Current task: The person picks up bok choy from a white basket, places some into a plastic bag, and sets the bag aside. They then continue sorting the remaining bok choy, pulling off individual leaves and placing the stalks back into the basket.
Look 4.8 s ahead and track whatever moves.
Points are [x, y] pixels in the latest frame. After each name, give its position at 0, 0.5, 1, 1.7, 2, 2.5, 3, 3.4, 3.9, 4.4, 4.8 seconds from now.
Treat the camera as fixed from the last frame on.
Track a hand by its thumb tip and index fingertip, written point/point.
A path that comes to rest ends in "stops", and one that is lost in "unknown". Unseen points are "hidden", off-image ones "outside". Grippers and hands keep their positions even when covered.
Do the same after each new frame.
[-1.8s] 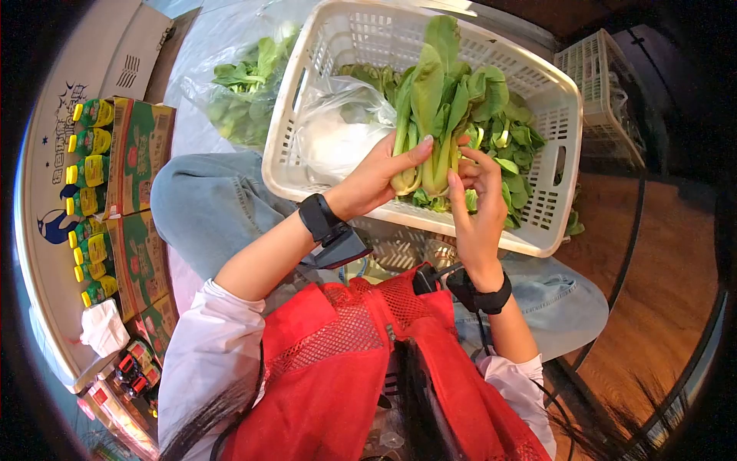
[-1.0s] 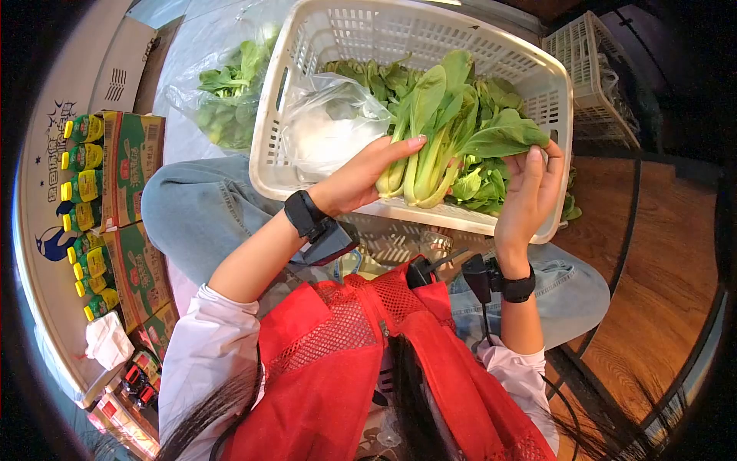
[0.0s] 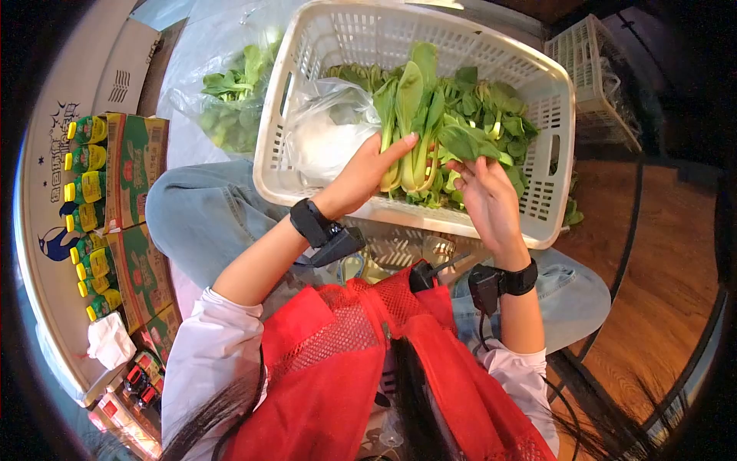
bok choy bunch: [412, 124] [392, 111] [382, 140] [430, 129] [444, 157] [442, 163] [426, 163] [441, 169] [361, 108] [396, 117] [405, 184]
bok choy leaf: [470, 143] [433, 150] [464, 208] hidden hidden hidden hidden hidden hidden hidden hidden
bok choy leaf: hidden hidden hidden hidden [500, 127] [507, 146] [504, 152] [509, 160] [468, 201] hidden hidden
left hand: [412, 134]/[424, 134] [386, 125]/[400, 122] [373, 133]/[396, 141] [419, 160]/[427, 147] [435, 194]/[435, 173] [435, 184]/[438, 173] [410, 159]/[438, 186] [423, 173]/[436, 176] [364, 112]/[379, 124] [412, 149]/[399, 124] [408, 209]/[412, 167]
right hand: [481, 157]/[464, 150] [410, 177]/[416, 150] [409, 175]/[434, 159] [470, 148]/[470, 133] [512, 140]/[524, 121] [534, 143]/[540, 132] [541, 134]/[531, 138] [558, 140]/[545, 144] [557, 153]/[537, 147] [467, 157]/[478, 134] [420, 197]/[407, 160]

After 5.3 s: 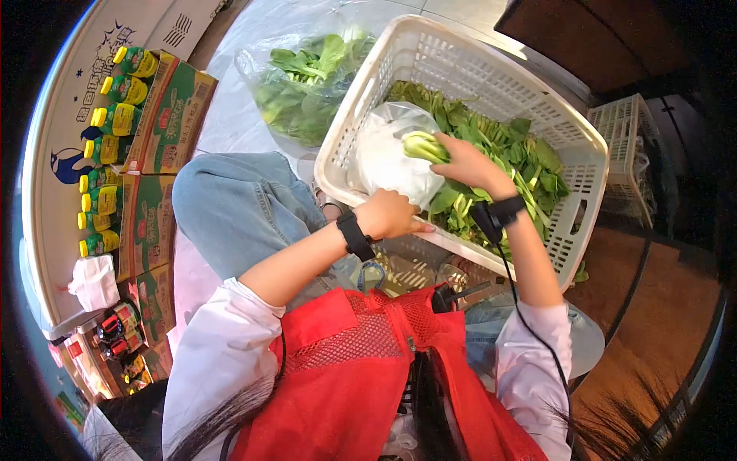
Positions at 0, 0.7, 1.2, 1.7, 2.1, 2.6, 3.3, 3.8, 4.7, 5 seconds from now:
bok choy bunch: [428, 148] [396, 154] [410, 148] stops
bok choy bunch: hidden hidden hidden hidden hidden [449, 83] [483, 161] [491, 170] [502, 172] [502, 170]
small clear plastic bag: [391, 156] [373, 153] [387, 154] [386, 160] stops
left hand: [428, 231]/[408, 215] [405, 213]/[400, 202] [406, 204]/[411, 178] [417, 207]/[425, 186] [421, 208]/[427, 187] [419, 217]/[425, 203] [472, 163]/[497, 170] [477, 184]/[487, 182] [486, 191]/[492, 175] [485, 189]/[491, 174]
right hand: [433, 170]/[433, 136] [398, 166]/[396, 152] [453, 108]/[448, 103] [415, 93]/[449, 92] [417, 93]/[443, 92] [472, 82]/[480, 78] [481, 225]/[489, 210] [486, 218]/[497, 214] [516, 215]/[515, 207] [516, 214]/[514, 207]

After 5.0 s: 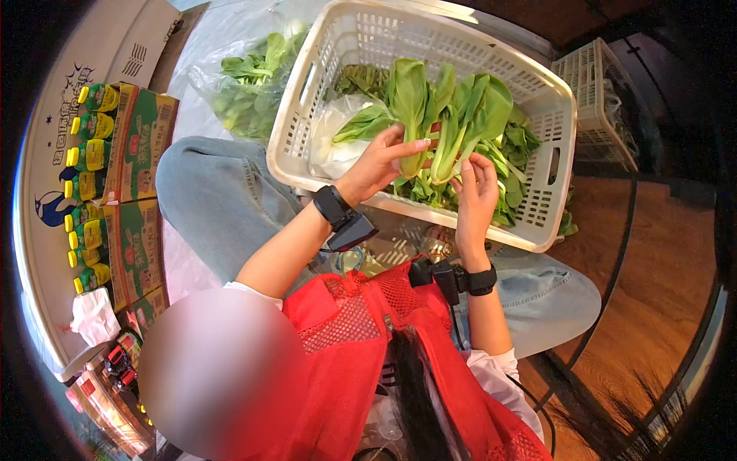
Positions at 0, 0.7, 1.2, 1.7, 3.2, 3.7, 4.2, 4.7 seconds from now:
bok choy bunch: [443, 120] [419, 115] [396, 107] [403, 109] [441, 127] [440, 148] [398, 159] [337, 115]
small clear plastic bag: [340, 138] [340, 138] [340, 138] [340, 138] [340, 138] [340, 138] [340, 138] [325, 148]
bok choy leaf: [488, 113] [488, 131] [497, 152] [530, 112] hidden hidden hidden hidden
left hand: [425, 141]/[433, 126] [425, 145]/[416, 112] [415, 136]/[394, 110] [416, 131]/[407, 110] [414, 138]/[428, 123] [442, 187]/[441, 161] [375, 169]/[361, 165] [347, 182]/[350, 179]
right hand: [468, 163]/[467, 157] [443, 170]/[472, 151] [436, 168]/[461, 156] [489, 151]/[533, 137] [494, 148]/[466, 128] [463, 168]/[462, 162] [407, 180]/[408, 155] [326, 137]/[316, 126]

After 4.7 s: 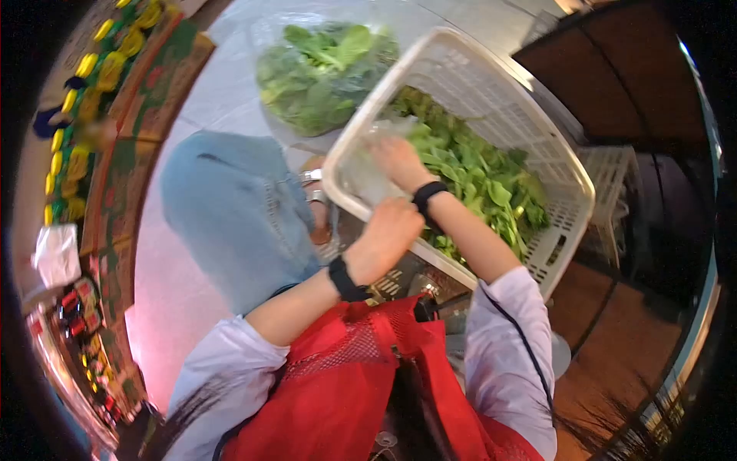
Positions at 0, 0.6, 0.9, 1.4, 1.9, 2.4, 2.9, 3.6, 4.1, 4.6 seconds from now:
bok choy bunch: [397, 144] [399, 166] stops
bok choy bunch: hidden hidden hidden [483, 145] [552, 154] [488, 203] [477, 207] [491, 242] [495, 242] [497, 250]
small clear plastic bag: [371, 171] [388, 165] [380, 173] stops
left hand: [405, 228]/[408, 226] [421, 209]/[420, 184] [433, 208]/[433, 190] [430, 208]/[432, 193] [479, 231]/[478, 224] [467, 199]/[481, 202] [466, 225]/[477, 226] [481, 223]/[490, 263] [487, 245]/[483, 256] [489, 245]/[490, 253]
right hand: [377, 160]/[370, 145] [512, 171]/[507, 160] [478, 143]/[486, 139] [476, 145]/[493, 143] [569, 192]/[574, 194] [468, 263]/[490, 251] [463, 263]/[480, 242] [509, 254]/[519, 240] [513, 257]/[540, 250] [526, 260]/[543, 251]

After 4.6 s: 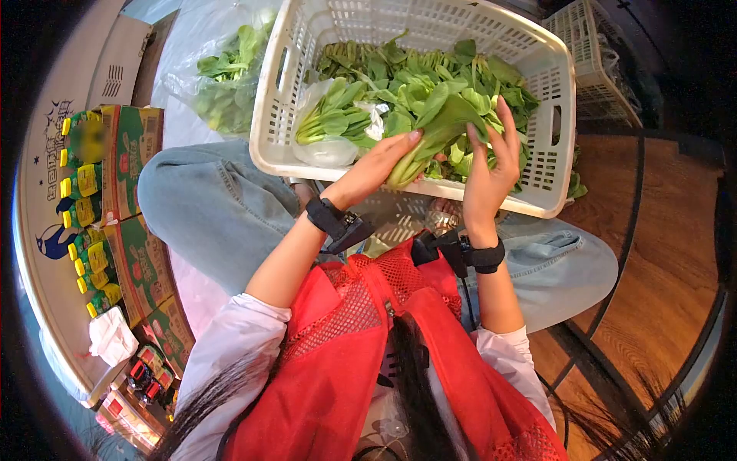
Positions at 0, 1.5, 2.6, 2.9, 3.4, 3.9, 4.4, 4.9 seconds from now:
bok choy bunch: [433, 136] [426, 120] [366, 103] [364, 94] [435, 118] [424, 120] [399, 150] [342, 124]
small clear plastic bag: [327, 131] [327, 131] [327, 131] [327, 131] [327, 131] [327, 131] [327, 131] [311, 127]
bok choy leaf: hidden [465, 102] [431, 169] [492, 92] hidden hidden hidden hidden
left hand: [418, 134]/[437, 145] [412, 131]/[427, 147] [374, 110]/[386, 116] [351, 92]/[383, 103] [403, 119]/[442, 138] [391, 120]/[418, 147] [383, 140]/[398, 161] [328, 168]/[327, 158]
right hand: [474, 130]/[491, 110] [448, 119]/[484, 91] [449, 126]/[437, 146] [501, 105]/[510, 87] [449, 119]/[467, 98] [452, 113]/[460, 113] [433, 162]/[398, 103] [354, 130]/[350, 111]

